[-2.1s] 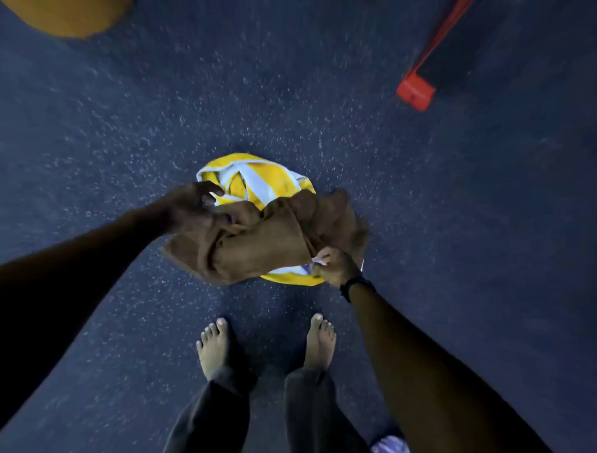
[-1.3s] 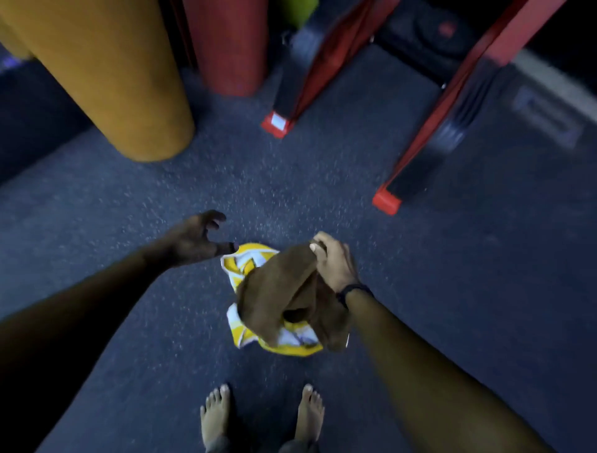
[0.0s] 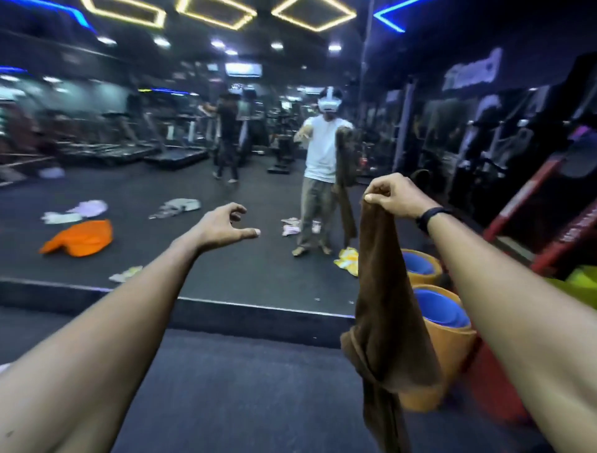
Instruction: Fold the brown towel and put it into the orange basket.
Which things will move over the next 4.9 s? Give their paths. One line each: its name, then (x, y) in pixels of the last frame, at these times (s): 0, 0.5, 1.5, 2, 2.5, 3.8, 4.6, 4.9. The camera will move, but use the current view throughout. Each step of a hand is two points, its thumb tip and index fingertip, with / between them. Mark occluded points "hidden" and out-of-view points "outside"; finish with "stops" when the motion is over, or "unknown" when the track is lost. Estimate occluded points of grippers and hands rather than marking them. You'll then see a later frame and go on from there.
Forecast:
brown towel: (387, 322) (170, 298) outside outside outside outside outside outside
left hand: (256, 233)/(240, 214) outside outside outside outside outside outside outside
right hand: (359, 200)/(358, 203) (140, 197)/(136, 198) outside outside outside outside outside outside

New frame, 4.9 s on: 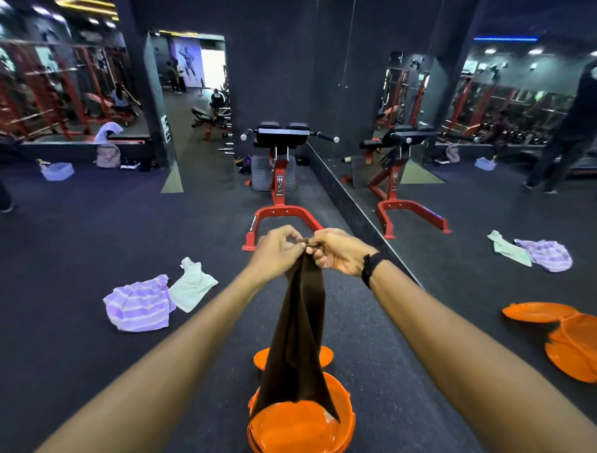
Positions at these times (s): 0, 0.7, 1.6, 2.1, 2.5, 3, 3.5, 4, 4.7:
brown towel: (296, 341) (310, 319) (269, 288) (304, 313) (332, 247) (307, 288) (294, 270) (290, 277) (294, 289)
left hand: (304, 245)/(300, 247) (296, 239)/(304, 229) (221, 210)/(229, 201) (257, 249)/(260, 250) (309, 256)/(306, 248) (281, 233)/(280, 236) (261, 227)/(261, 220) (253, 215)/(249, 212) (255, 251)/(248, 246)
right hand: (311, 245)/(308, 243) (331, 266)/(339, 265) (325, 224)/(329, 223) (351, 248)/(353, 242) (357, 240)/(348, 231) (342, 235)/(331, 238) (327, 223)/(322, 220) (336, 218)/(335, 209) (338, 244)/(342, 240)

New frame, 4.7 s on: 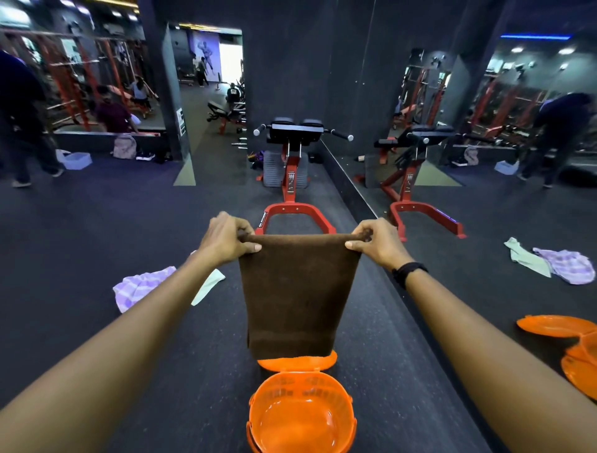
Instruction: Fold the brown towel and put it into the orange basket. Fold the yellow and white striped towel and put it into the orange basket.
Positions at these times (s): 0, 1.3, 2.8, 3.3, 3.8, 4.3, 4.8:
brown towel: (297, 294) (309, 249) (354, 380) (310, 406) (287, 414) (287, 414) hidden
left hand: (259, 250)/(252, 245) (274, 229)/(267, 213) (269, 359)/(263, 348) (270, 388)/(266, 376) (273, 358)/(267, 343) (301, 256)/(290, 238) (360, 185)/(347, 156)
right hand: (346, 248)/(351, 243) (352, 230)/(355, 217) (355, 369)/(361, 357) (320, 391)/(326, 379) (316, 350)/(326, 336) (358, 248)/(369, 237) (479, 193)/(499, 176)

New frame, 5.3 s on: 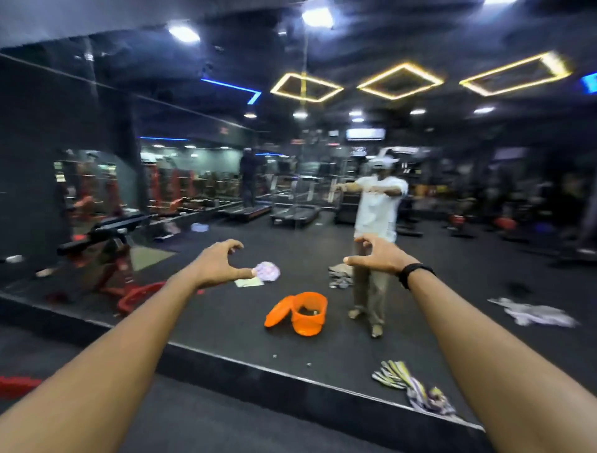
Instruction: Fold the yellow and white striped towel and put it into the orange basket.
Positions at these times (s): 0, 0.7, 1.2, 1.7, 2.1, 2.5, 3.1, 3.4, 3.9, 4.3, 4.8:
left hand: (257, 274)/(243, 249) outside unknown

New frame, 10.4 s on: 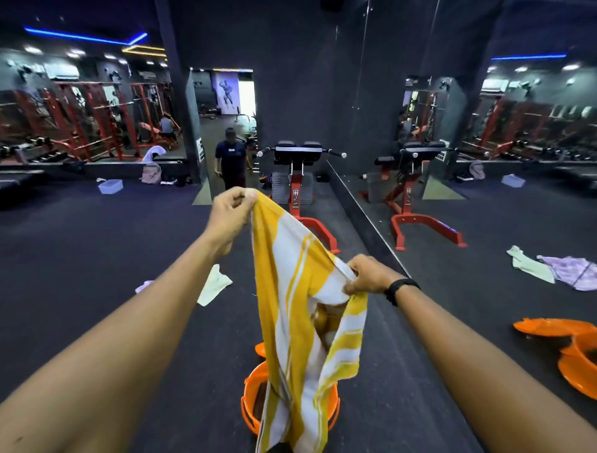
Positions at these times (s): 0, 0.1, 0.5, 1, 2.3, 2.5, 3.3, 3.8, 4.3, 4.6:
yellow and white striped towel: (298, 322) (297, 315) (277, 309) (274, 321) (279, 332) (275, 335) (269, 307) (273, 275) (278, 269) (276, 277)
left hand: (254, 195)/(259, 202) (236, 182)/(240, 188) (235, 200)/(235, 208) (278, 236)/(276, 235) (306, 272)/(298, 255) (297, 275)/(294, 261) (241, 243)/(242, 244) (224, 193)/(222, 191) (224, 174)/(222, 171) (242, 183)/(240, 183)
right hand: (347, 292)/(354, 288) (360, 291)/(362, 293) (345, 291)/(351, 293) (304, 243)/(303, 237) (304, 255)/(302, 253) (303, 253)/(300, 255) (345, 284)/(351, 280) (339, 198)/(347, 202) (346, 167)/(356, 174) (335, 180)/(351, 178)

